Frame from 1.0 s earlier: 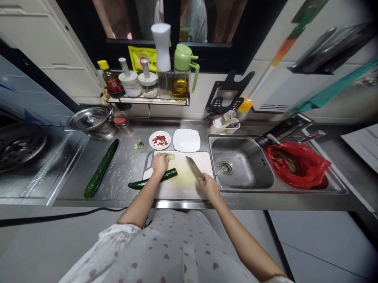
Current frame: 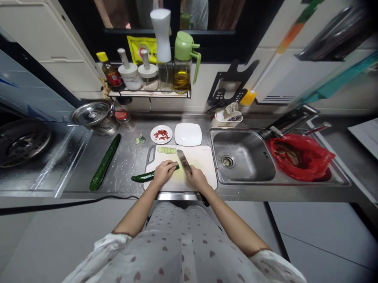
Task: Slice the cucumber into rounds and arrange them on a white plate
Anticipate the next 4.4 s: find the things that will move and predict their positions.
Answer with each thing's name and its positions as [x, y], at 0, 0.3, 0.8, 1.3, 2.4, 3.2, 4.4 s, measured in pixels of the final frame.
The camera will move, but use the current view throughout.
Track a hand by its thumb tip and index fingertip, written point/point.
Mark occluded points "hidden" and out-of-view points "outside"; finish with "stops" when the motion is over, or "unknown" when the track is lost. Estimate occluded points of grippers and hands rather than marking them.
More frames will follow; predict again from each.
kitchen knife with black handle: [188, 167] [183, 167] [183, 168] [184, 172] [183, 171] stops
right hand: [189, 172]/[189, 169] [186, 172]/[185, 171] [186, 174]/[185, 171] [189, 180]/[187, 177] [188, 179]/[185, 176] [185, 175]/[182, 172] [185, 177]/[182, 174]

